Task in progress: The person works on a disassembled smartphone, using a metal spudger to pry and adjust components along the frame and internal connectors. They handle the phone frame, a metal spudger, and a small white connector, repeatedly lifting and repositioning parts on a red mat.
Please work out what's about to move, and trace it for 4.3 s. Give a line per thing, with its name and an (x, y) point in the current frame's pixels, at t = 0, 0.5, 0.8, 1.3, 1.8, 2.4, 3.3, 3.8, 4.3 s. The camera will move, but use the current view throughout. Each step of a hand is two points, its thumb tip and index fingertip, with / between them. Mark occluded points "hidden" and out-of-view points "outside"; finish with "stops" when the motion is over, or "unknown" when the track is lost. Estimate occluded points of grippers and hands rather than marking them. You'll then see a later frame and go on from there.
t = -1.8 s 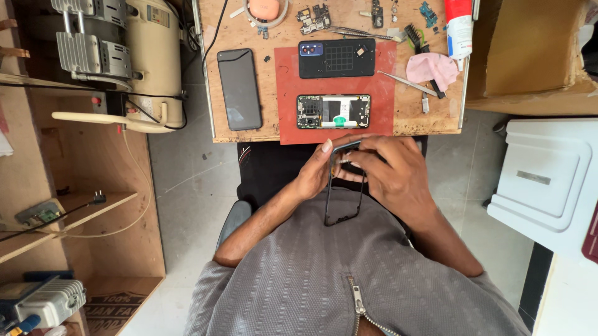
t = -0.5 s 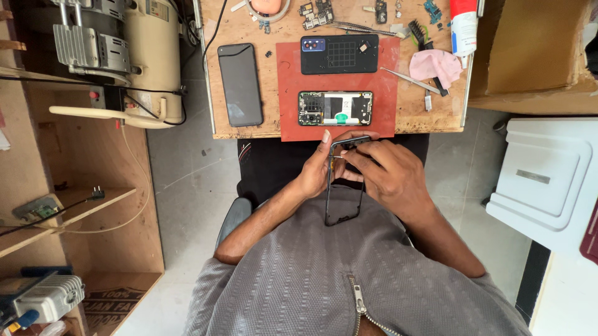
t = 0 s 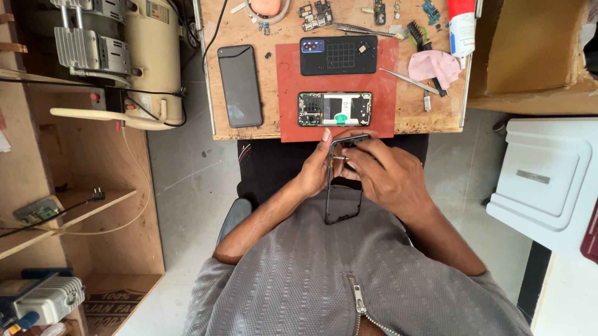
metal spudger / tweezers with dark grip: (348, 159) (360, 163) (353, 163) (365, 164) (362, 165) stops
right hand: (358, 161)/(348, 151) (354, 169)/(345, 160) (355, 165)/(347, 158) (350, 167)/(348, 162) (352, 170)/(346, 163) (350, 170)/(347, 161) (358, 168)/(345, 156) (348, 171)/(345, 159) (357, 165)/(350, 159)

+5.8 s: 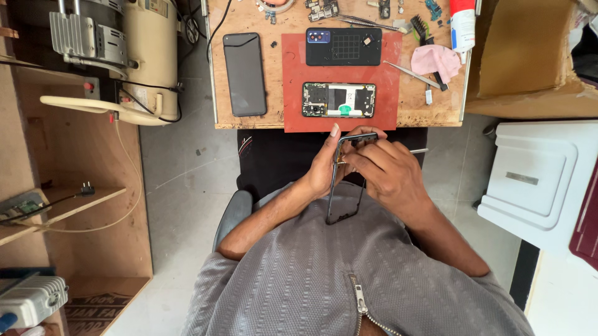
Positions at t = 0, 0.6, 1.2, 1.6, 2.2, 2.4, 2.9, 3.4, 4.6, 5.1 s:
black phone frame: (349, 178) (350, 182) (348, 181) (349, 181) (349, 180) (348, 180) (347, 180) (350, 182) (345, 98) (345, 98)
metal spudger / tweezers with dark grip: (366, 160) (368, 163) (362, 167) (364, 163) (367, 166) (367, 165) (379, 151) (418, 135) (380, 145) (373, 143)
left hand: (331, 125)/(381, 136) (334, 128)/(381, 140) (331, 129)/(381, 141) (333, 128)/(380, 140) (333, 126)/(383, 139) (332, 126)/(381, 138) (329, 126)/(376, 136) (338, 159)/(383, 137) (368, 131)/(379, 114) (367, 125)/(374, 140)
right hand: (362, 162)/(348, 153) (363, 169)/(349, 161) (349, 170)/(349, 163) (357, 166)/(349, 159) (351, 167)/(354, 161) (351, 172)/(352, 165) (377, 152)/(371, 140) (418, 135)/(412, 121) (377, 133)/(372, 123) (375, 135)/(373, 139)

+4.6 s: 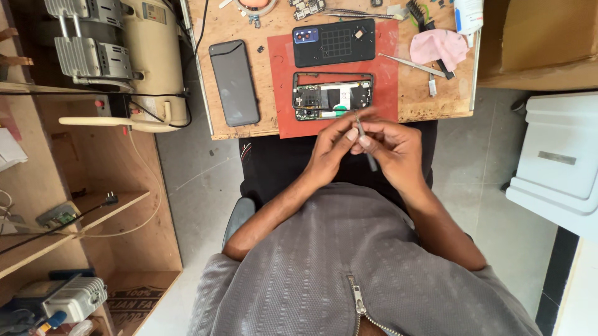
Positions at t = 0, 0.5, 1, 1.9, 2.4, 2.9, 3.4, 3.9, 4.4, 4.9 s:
metal spudger / tweezers with dark grip: (366, 146) (358, 145) (338, 148) (351, 140) (335, 141) (326, 142) (361, 143) (379, 131) (368, 125) (365, 125)
left hand: (353, 132)/(365, 112) (348, 128)/(357, 143) (327, 121)/(326, 133) (255, 101)/(253, 94) (329, 124)/(338, 135) (314, 122)/(316, 131) (194, 70)/(201, 76) (259, 95)/(258, 94) (252, 95)/(255, 89) (268, 94)/(263, 99)
right hand: (362, 134)/(356, 124) (359, 137)/(358, 140) (340, 155)/(340, 157) (351, 147)/(353, 141) (334, 139)/(337, 140) (324, 145)/(327, 146) (362, 152)/(366, 156) (376, 133)/(381, 136) (366, 129)/(368, 127) (360, 129)/(363, 124)

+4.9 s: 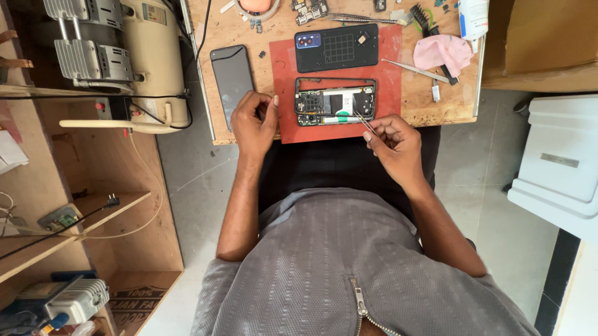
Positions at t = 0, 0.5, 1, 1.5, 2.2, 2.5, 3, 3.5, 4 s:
black phone frame: (335, 100) (337, 99) (339, 101) (343, 98) (351, 87) (352, 87) (344, 91) (338, 93) (334, 94)
metal spudger / tweezers with dark grip: (372, 131) (379, 114) (374, 108) (389, 90) (322, 127) (320, 128) (317, 129) (319, 131) (314, 134)
left hand: (275, 99)/(270, 103) (300, 95)/(290, 92) (302, 97)/(286, 81) (308, 105)/(310, 99) (310, 121)/(324, 95) (313, 120)/(326, 100) (311, 121)/(323, 101) stops
right hand: (367, 134)/(370, 129) (378, 121)/(381, 116) (375, 114)/(378, 112) (388, 91)/(389, 87) (325, 133)/(322, 124) (324, 134)/(322, 127) (319, 135)/(317, 129) (322, 137)/(319, 130) (317, 139)/(314, 133)

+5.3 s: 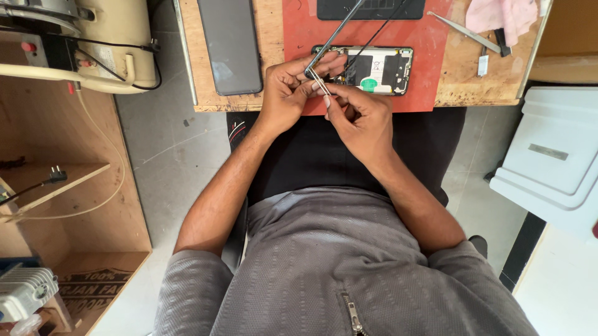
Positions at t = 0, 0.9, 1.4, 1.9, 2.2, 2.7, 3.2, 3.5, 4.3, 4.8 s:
left hand: (321, 83)/(333, 50) (319, 81)/(333, 51) (322, 82)/(334, 53) (322, 80)/(334, 54) (323, 81)/(335, 52) (317, 84)/(336, 54) (320, 83)/(335, 53) (322, 83)/(335, 54) (318, 83)/(339, 68) (320, 87)/(338, 70)
right hand: (328, 97)/(323, 85) (327, 101)/(326, 82) (330, 94)/(330, 80) (341, 92)/(330, 78) (335, 92)/(333, 83) (332, 101)/(330, 92) (337, 101)/(333, 92) (340, 90)/(334, 78) (342, 108)/(331, 83) (345, 108)/(335, 87)

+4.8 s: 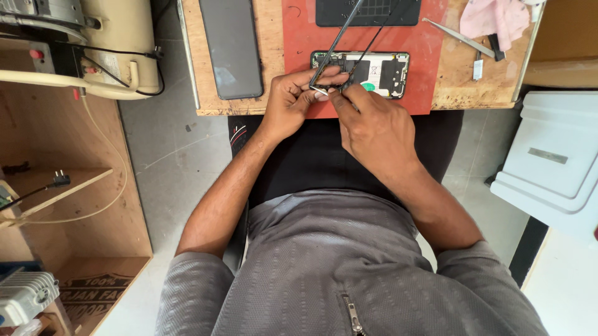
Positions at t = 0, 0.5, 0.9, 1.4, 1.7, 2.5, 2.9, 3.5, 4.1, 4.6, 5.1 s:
black phone frame: (353, 44) (343, 45) (341, 45) (342, 45) (342, 45) (335, 45) (332, 45) stops
metal spudger / tweezers with dark grip: (322, 91) (327, 94) (323, 96) (323, 97) (328, 103) (335, 107) (333, 109) (323, 103) (326, 102) (327, 97) (317, 98)
left hand: (319, 91)/(337, 74) (318, 86)/(330, 62) (318, 86)/(330, 63) (316, 86)/(326, 63) (315, 87)/(327, 65) (316, 87)/(324, 64) (318, 86)/(324, 65) (319, 85)/(324, 63) (321, 87)/(327, 66) (320, 85)/(323, 65) (319, 84)/(320, 64)
right hand: (344, 111)/(334, 91) (342, 105)/(335, 92) (339, 112)/(326, 91) (344, 113)/(324, 88) (343, 109)/(321, 88) (326, 113)/(323, 89) (331, 110)/(328, 97) (325, 109)/(320, 98) (336, 104)/(327, 97) (334, 104)/(332, 94) (322, 108)/(320, 98)

